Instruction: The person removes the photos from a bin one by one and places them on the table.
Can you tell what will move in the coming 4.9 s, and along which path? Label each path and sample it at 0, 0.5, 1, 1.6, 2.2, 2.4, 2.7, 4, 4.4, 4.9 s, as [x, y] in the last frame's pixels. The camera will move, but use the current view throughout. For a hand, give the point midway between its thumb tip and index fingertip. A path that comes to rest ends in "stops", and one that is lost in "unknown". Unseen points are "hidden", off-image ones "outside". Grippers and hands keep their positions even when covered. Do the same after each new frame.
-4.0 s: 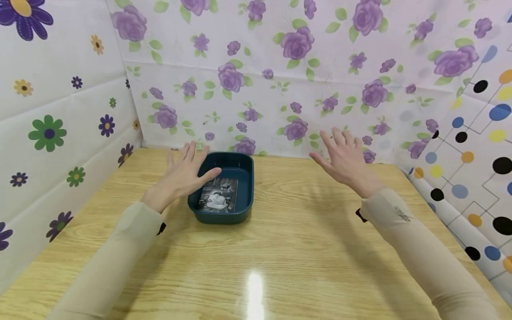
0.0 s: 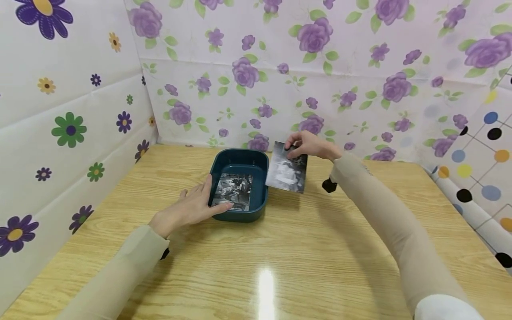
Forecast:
black-and-white photo of a figure in a white dress: [287, 167] [311, 182] stops
black-and-white photo of a group scene: [234, 191] [234, 191] [234, 191] [234, 191] [234, 191] [234, 191] [233, 192] [243, 164] [302, 164] [348, 186]
right hand: [283, 154] [302, 169] [300, 172] [288, 163] [239, 168] [236, 173] [234, 178] [248, 150] [300, 149] [339, 170]

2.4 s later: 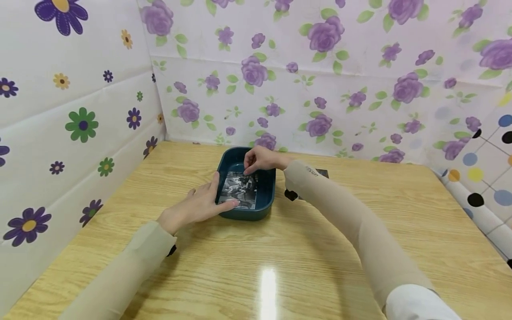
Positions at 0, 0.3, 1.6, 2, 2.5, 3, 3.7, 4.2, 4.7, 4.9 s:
black-and-white photo of a group scene: [240, 190] [240, 190] [251, 162] [311, 163] [357, 187] stops
right hand: [243, 171] [241, 177] [255, 148] [308, 149] [347, 171] [344, 172] [320, 166] [260, 161] [243, 179] [241, 184]

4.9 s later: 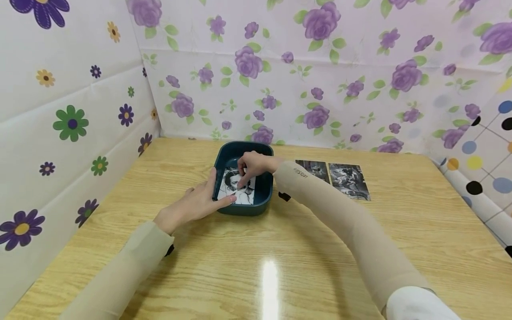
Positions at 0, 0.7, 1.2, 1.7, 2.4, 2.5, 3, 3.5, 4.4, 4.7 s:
black-and-white close-up portrait photo: [238, 187] [237, 183] [243, 168] [282, 155] [361, 168] [368, 170] [395, 181] [389, 183] [389, 186] [390, 187]
right hand: [238, 180] [236, 175] [242, 152] [279, 138] [353, 149] [360, 152] [383, 160] [375, 168] [322, 149] [277, 146]

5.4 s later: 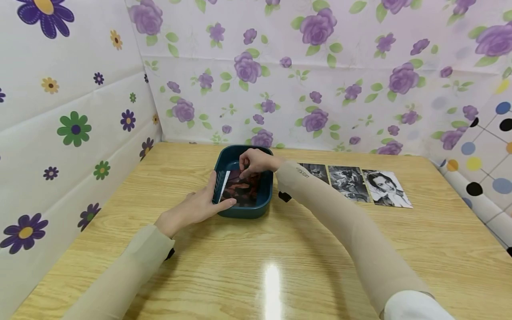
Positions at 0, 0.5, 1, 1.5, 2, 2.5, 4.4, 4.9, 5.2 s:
dark reddish color photo: [242, 188] [241, 189] [241, 184] [251, 163] [319, 157] [410, 174] hidden [425, 193] [425, 193]
right hand: [239, 174] [241, 181] [240, 174] [253, 149] [317, 144] [402, 157] unknown

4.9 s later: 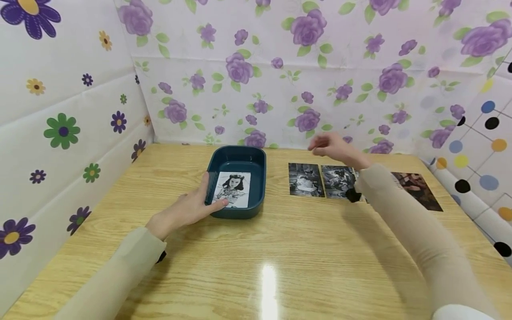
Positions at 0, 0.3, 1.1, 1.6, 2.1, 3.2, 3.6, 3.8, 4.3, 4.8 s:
black-and-white photo of a long-haired woman: [232, 189] [232, 189] [230, 190] [231, 189] [230, 186] [229, 184] [247, 161] [271, 171] [310, 216] [309, 223]
right hand: [308, 151] [267, 154] [233, 181] [236, 184] [234, 178] [232, 170] [252, 149] [273, 156] [306, 196] [305, 203]

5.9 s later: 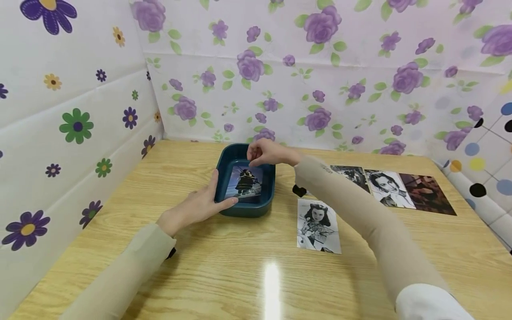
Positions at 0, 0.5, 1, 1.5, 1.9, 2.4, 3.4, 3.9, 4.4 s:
bluish photo of a figure in a dark dress: [245, 184] [244, 183] [244, 180] [243, 175] [256, 167] [324, 186] [364, 228] [358, 233] [358, 233]
right hand: [248, 163] [243, 176] [244, 176] [243, 165] [259, 154] [321, 171] [351, 212] [327, 190] [251, 162]

